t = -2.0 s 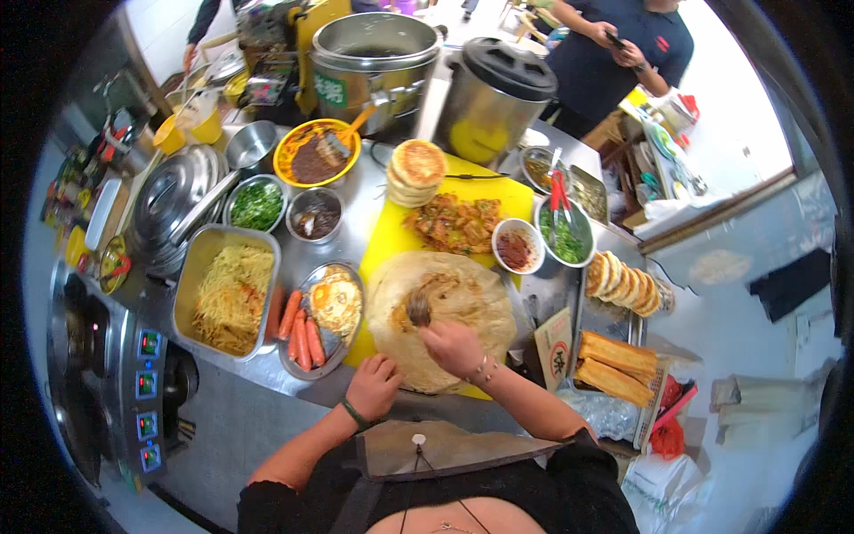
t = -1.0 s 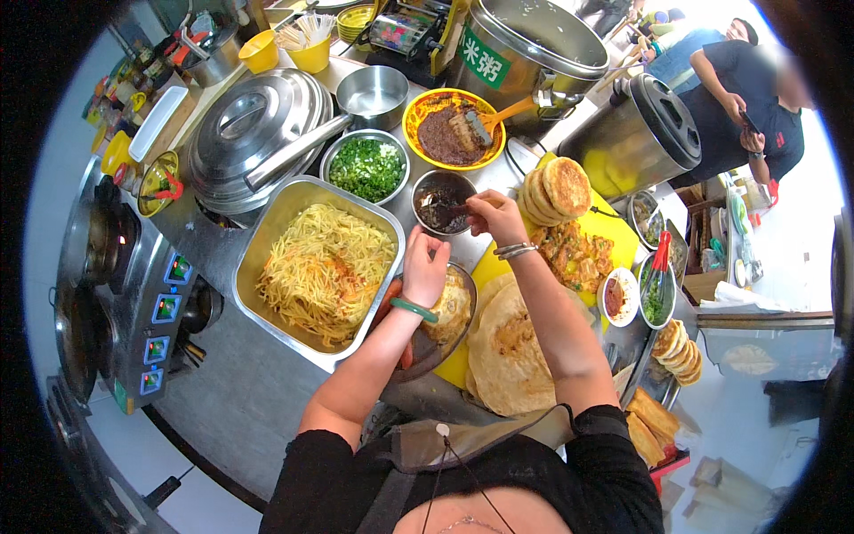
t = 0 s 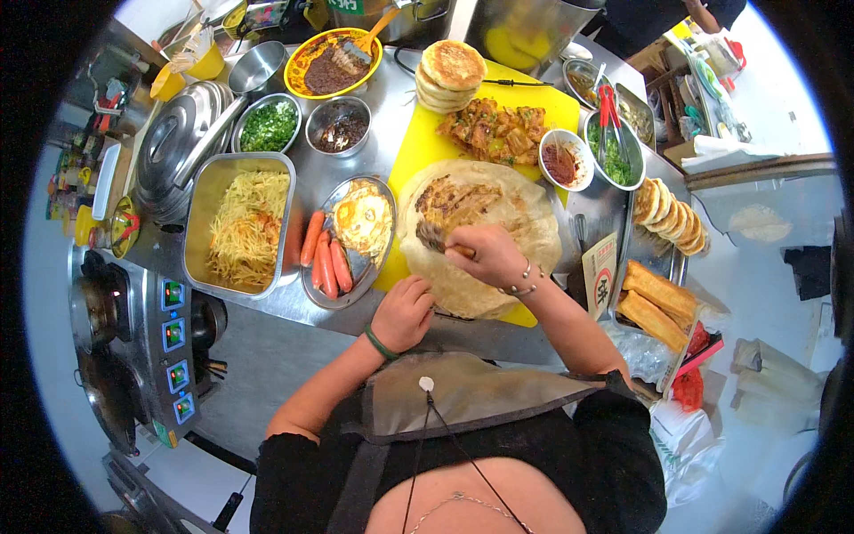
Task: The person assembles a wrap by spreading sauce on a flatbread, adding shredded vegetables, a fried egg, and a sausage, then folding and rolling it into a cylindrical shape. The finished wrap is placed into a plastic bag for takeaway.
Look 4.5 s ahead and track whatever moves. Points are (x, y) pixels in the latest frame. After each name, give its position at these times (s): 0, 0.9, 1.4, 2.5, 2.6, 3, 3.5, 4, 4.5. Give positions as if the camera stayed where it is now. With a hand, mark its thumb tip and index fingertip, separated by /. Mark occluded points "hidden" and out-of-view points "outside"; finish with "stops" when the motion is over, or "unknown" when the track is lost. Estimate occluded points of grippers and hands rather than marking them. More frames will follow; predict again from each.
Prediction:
sauce brush with wooden handle: (443, 242) (499, 259) (526, 293) (547, 282) (508, 248) (460, 296) (526, 279) (535, 228) (543, 215)
left hand: (429, 311)/(433, 298) (426, 313)/(438, 299) (426, 313)/(436, 299) (440, 317)/(444, 309) (429, 313)/(432, 303) (410, 313)/(412, 299) (415, 302)/(422, 288) (408, 305)/(414, 293) (412, 306)/(421, 293)
right hand: (453, 245)/(455, 238) (514, 272)/(517, 270) (534, 298)/(540, 296) (548, 283)/(553, 283) (516, 262)/(521, 259) (476, 325)/(475, 322) (528, 272)/(537, 274) (538, 222)/(542, 232) (557, 214)/(558, 217)

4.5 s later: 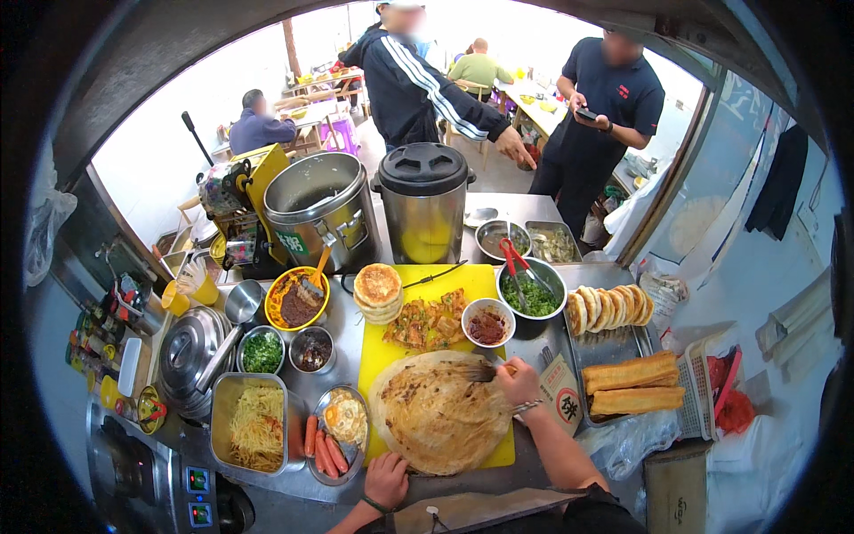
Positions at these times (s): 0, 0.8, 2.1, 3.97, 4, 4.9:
sauce brush with wooden handle: (488, 372) (504, 404) (412, 391) (318, 358) stops
left hand: (405, 475)/(408, 463) (405, 474)/(407, 458) (410, 476)/(409, 460) (412, 502)/(415, 493) (409, 503)/(412, 494) (404, 495)/(406, 486)
right hand: (497, 366)/(501, 369) (502, 420)/(507, 418) (416, 390)/(424, 386) (540, 299)/(537, 292) (539, 290)/(536, 286) (537, 348)/(537, 358)

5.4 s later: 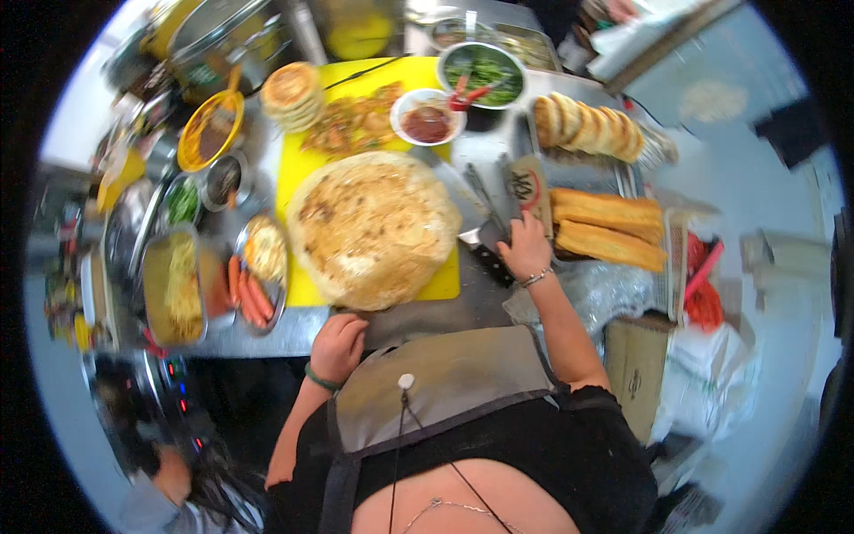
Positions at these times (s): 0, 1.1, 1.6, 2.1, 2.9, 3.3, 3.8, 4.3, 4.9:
slotted metal tongs: (487, 203) (209, 244) (216, 249) (209, 252) (364, 195) (416, 214) (389, 209) (201, 239) (199, 245)
printed brown paper bag: (530, 191) (506, 201) stops
small bunch of shredded potato: hidden hidden hidden (200, 265) (325, 181) (370, 216) (344, 232) stops
left hand: (360, 335)/(362, 325) (216, 328)/(205, 334) (222, 327)/(212, 336) (219, 326)/(210, 333) (254, 339)/(246, 333) (335, 321)/(329, 312) (327, 337)/(320, 329) (215, 342)/(194, 341) (210, 326)/(183, 332)
right hand: (506, 242)/(516, 224) (204, 236)/(213, 216) (217, 248)/(220, 236) (217, 257)/(217, 252) (395, 225)/(383, 198) (448, 242)/(442, 216) (417, 235)/(403, 205) (209, 232)/(207, 221) (208, 246)/(203, 239)

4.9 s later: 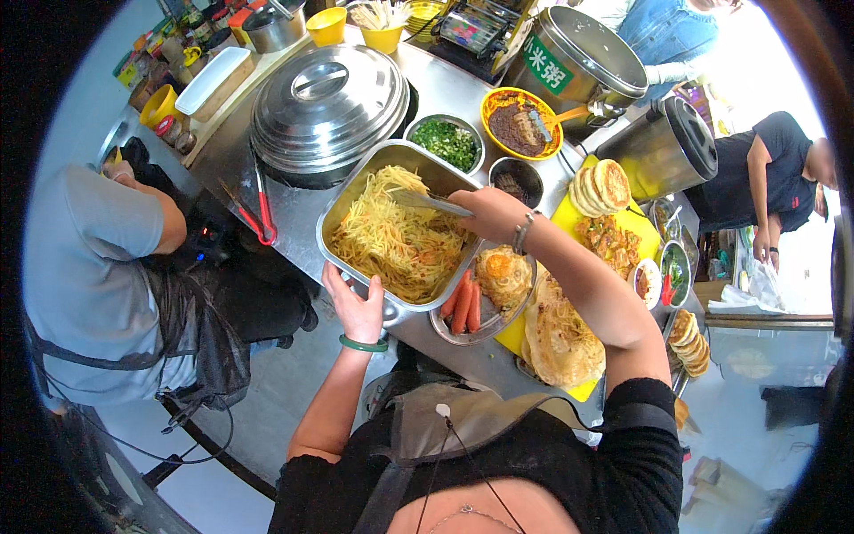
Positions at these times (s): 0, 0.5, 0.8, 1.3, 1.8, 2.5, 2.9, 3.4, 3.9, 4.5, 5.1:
slotted metal tongs: (434, 203) (492, 209) (604, 298) (613, 346) (595, 351) (630, 322) (471, 258) (601, 346) (562, 333) (605, 344) (411, 207)
large bunch of shredded potato: (398, 191) (441, 170) (573, 248) (579, 304) stops
left hand: (374, 280)/(332, 256) (370, 281)/(327, 257) (481, 328)/(479, 297) (518, 362)/(525, 344) (521, 367)/(526, 351) (499, 366)/(502, 351) (450, 359)/(449, 345) (485, 368)/(491, 357) (520, 387)/(525, 376) (503, 377)/(507, 365) (423, 359)/(421, 347)
right hand: (465, 223)/(458, 209) (526, 258)/(520, 222) (615, 341)/(622, 309) (617, 380)/(628, 357) (597, 382)/(607, 360) (631, 374)/(633, 342) (502, 300)/(501, 261) (595, 378)/(610, 357) (564, 368)/(578, 344) (606, 370)/(614, 347) (446, 213)/(443, 205)

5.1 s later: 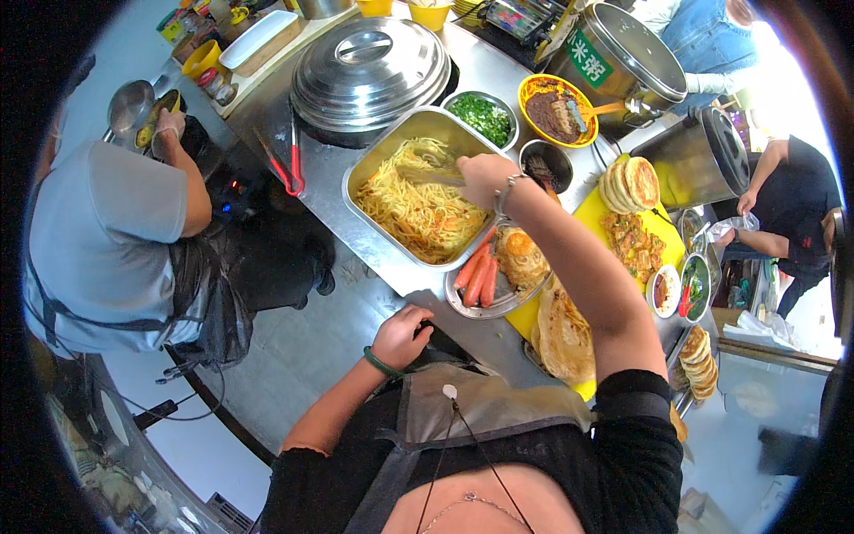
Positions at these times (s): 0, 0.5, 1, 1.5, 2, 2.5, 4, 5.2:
slotted metal tongs: (438, 175) (470, 173) (456, 191) (429, 160) (473, 164) (619, 329) (618, 340) (586, 159)
left hand: (430, 330)/(430, 317) (434, 321)/(437, 309) (451, 342)/(454, 328) (439, 344)/(440, 328) (449, 343)/(450, 328) (473, 350)/(481, 338) unknown
right hand: (472, 184)/(470, 178) (496, 210)/(490, 187) (499, 227)/(490, 195) (459, 180)/(457, 181) (501, 208)/(491, 187) (625, 365)/(640, 340) (612, 380)/(629, 355) (602, 198)/(607, 169)

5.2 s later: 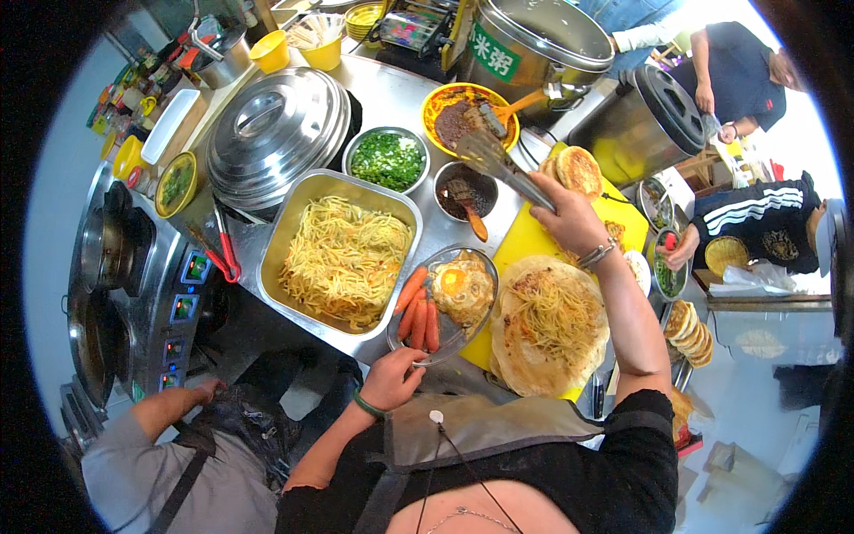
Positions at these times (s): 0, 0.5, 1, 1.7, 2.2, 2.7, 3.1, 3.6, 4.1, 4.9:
slotted metal tongs: (507, 171) (417, 167) (442, 162) (596, 352) (585, 347) (582, 351) (553, 327) (586, 338) (540, 305) (622, 361)
fried egg: (463, 288) (463, 288) (463, 288) (463, 288) (463, 288) (463, 288) (463, 288) (463, 288) (463, 288) (456, 271)
left hand: (424, 371)/(424, 357) (423, 364)/(425, 350) (419, 364)/(421, 351) (461, 390)/(470, 376) (464, 392)/(473, 379) (463, 393)/(471, 379) (459, 392)/(468, 379) (441, 387)/(446, 373) (427, 357)/(427, 346) (437, 262)/(434, 256)
right hand: (533, 210)/(534, 175) (449, 178)/(444, 168) (467, 200)/(456, 175) (593, 385)/(605, 360) (585, 383)/(597, 357) (589, 386)/(599, 359) (571, 365)/(574, 337) (590, 381)/(606, 350) (546, 350)/(557, 320) (608, 387)/(630, 375)

